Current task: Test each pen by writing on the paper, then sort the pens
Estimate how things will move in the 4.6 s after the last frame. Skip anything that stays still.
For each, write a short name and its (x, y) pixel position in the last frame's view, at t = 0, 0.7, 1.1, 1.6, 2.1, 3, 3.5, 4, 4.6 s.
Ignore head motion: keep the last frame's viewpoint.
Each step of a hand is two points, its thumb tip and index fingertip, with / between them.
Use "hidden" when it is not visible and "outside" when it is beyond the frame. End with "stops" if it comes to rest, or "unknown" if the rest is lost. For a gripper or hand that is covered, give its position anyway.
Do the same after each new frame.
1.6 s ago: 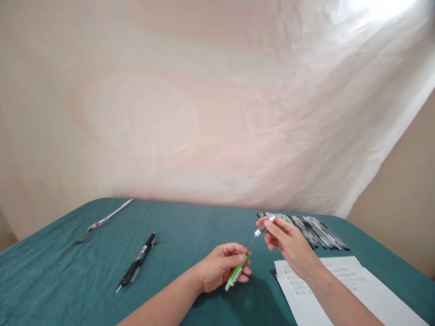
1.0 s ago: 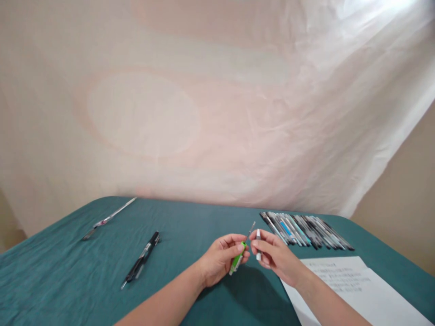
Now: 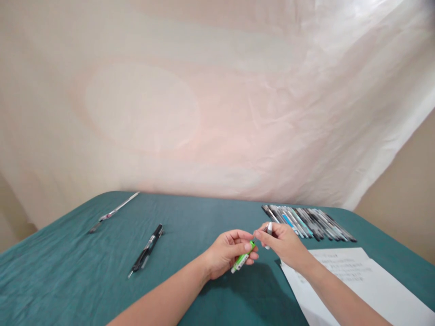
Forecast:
gray and white pen grip section: (269, 232) (266, 233) (267, 234) (266, 233) (271, 215) (259, 224) (255, 228) (257, 234) (260, 235)
right hand: (256, 233)/(257, 240) (254, 234)/(255, 241) (255, 232)/(258, 241) (254, 233)/(257, 243) (271, 215)/(266, 211) (259, 227)/(255, 222) (254, 231)/(251, 229) (253, 237)/(252, 238) (253, 236)/(255, 243)

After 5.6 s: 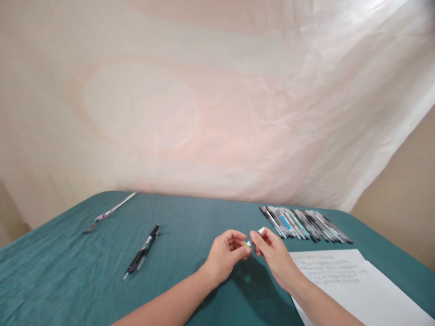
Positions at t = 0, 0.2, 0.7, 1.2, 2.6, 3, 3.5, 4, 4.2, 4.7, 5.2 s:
left hand: (252, 250)/(246, 241) (252, 251)/(251, 241) (247, 241)/(249, 238) (249, 250)/(249, 236) (249, 242)/(250, 239) (248, 245)/(246, 237) (248, 247)/(246, 238) (248, 246)/(246, 243) (247, 242)/(249, 237) (249, 248)/(250, 261) (253, 252)/(243, 252)
right hand: (254, 234)/(257, 243) (253, 236)/(259, 245) (255, 232)/(249, 228) (253, 236)/(256, 243) (258, 230)/(250, 229) (257, 231)/(252, 235) (255, 233)/(255, 240) (256, 232)/(252, 237) (257, 229)/(253, 234) (261, 227)/(255, 230) (260, 226)/(260, 235)

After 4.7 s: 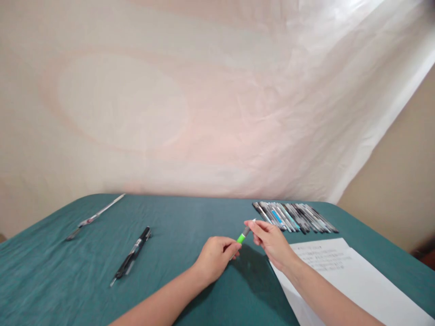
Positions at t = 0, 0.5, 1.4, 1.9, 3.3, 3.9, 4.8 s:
green pen barrel: (239, 241) (238, 243) (236, 240) (237, 249) (263, 246) (266, 253) (377, 260)
gray and white pen grip section: (248, 228) (249, 230) (249, 229) (249, 227) (261, 222) (262, 226) (339, 251)
left hand: (240, 245)/(242, 257) (244, 249)/(235, 249) (239, 242)/(243, 252) (245, 243)/(247, 251) (251, 253)/(257, 265) (277, 325)/(283, 294) (275, 322)/(281, 289)
right hand: (251, 223)/(246, 226) (251, 223)/(251, 231) (251, 222)/(248, 229) (255, 221)/(247, 219) (265, 233)/(257, 232) (267, 242)/(258, 237) (338, 251)/(337, 253)

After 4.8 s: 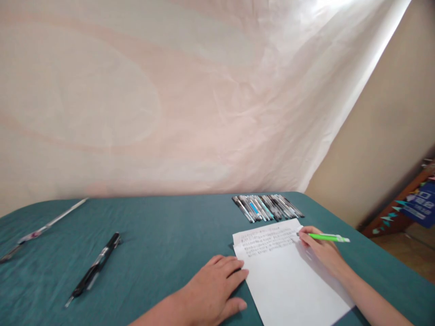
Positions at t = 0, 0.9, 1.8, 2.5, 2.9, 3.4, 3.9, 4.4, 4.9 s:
green pen barrel: (330, 238) (331, 234) (327, 234) (328, 234) (332, 233) (328, 241) (257, 275) (237, 259) (227, 253)
gray and white pen grip section: (304, 235) (306, 239) (304, 238) (304, 238) (308, 237) (304, 231) (248, 238) (231, 226) (215, 229)
right hand: (302, 234)/(302, 237) (305, 236)/(308, 243) (305, 235)/(307, 242) (305, 236)/(307, 241) (306, 235)/(309, 241) (306, 233)/(300, 232) (246, 251)/(247, 252) (231, 239)/(229, 241) (223, 238)/(222, 228)

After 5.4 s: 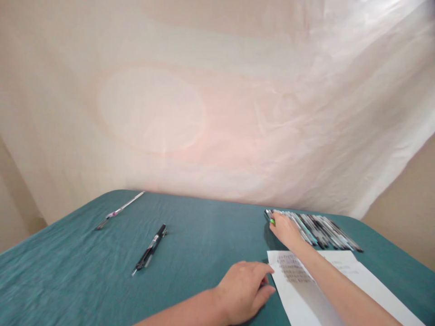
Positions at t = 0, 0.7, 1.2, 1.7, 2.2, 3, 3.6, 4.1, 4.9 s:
green pen barrel: (273, 221) (275, 225) (276, 227) (277, 235) stops
black pen barrel: (150, 248) (150, 248) (150, 248) (150, 248) (151, 251) (200, 259) (219, 269) (217, 261) (205, 251)
black ink refill: (152, 254) (152, 254) (152, 254) (151, 257) (149, 260) (202, 265) (225, 269) stops
small metal pen tip cone: (165, 234) (165, 234) (165, 234) hidden hidden (213, 248) (230, 255) stops
left hand: (274, 293)/(277, 277) (268, 285)/(266, 279) (251, 273)/(250, 271) (208, 243)/(206, 237) (164, 245)/(164, 235) (210, 252)/(207, 249) (228, 258)/(229, 250) (227, 248)/(228, 246) (218, 240)/(224, 237)
right hand: (274, 222)/(274, 220) (264, 227)/(264, 226) (277, 226)/(277, 226) (250, 245)/(249, 245) (243, 255)/(237, 255) (242, 254)/(237, 255) (236, 258)/(231, 253) (234, 257)/(233, 258) (226, 283)/(223, 284)

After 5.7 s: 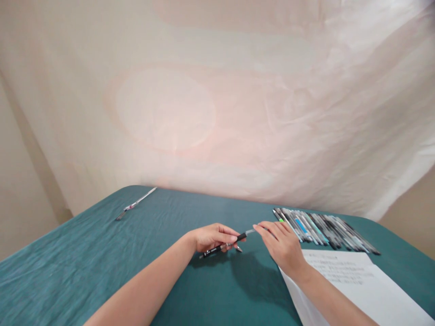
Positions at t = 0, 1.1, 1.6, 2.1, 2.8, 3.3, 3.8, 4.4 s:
black ink refill: (249, 233) (240, 219) (240, 221) (243, 225) (244, 227) (244, 225) (244, 225) (246, 229)
small metal pen tip cone: (239, 249) (239, 249) (239, 249) (239, 249) (239, 249) (239, 249) (246, 236) (250, 229)
tiny pen spring: hidden hidden (245, 234) (247, 221) (245, 226) (243, 226) (244, 225) (246, 229)
left hand: (237, 241)/(244, 241) (231, 229)/(237, 227) (231, 230)/(238, 229) (233, 235)/(241, 233) (234, 237)/(241, 235) (234, 235)/(241, 234) (234, 235)/(241, 233) (235, 240)/(241, 237)
right hand: (264, 234)/(254, 227) (243, 247)/(236, 243) (246, 235)/(246, 237) (254, 220)/(248, 217) (251, 225)/(246, 225) (244, 242)/(243, 241) (247, 236)/(247, 238) (252, 231)/(249, 228)

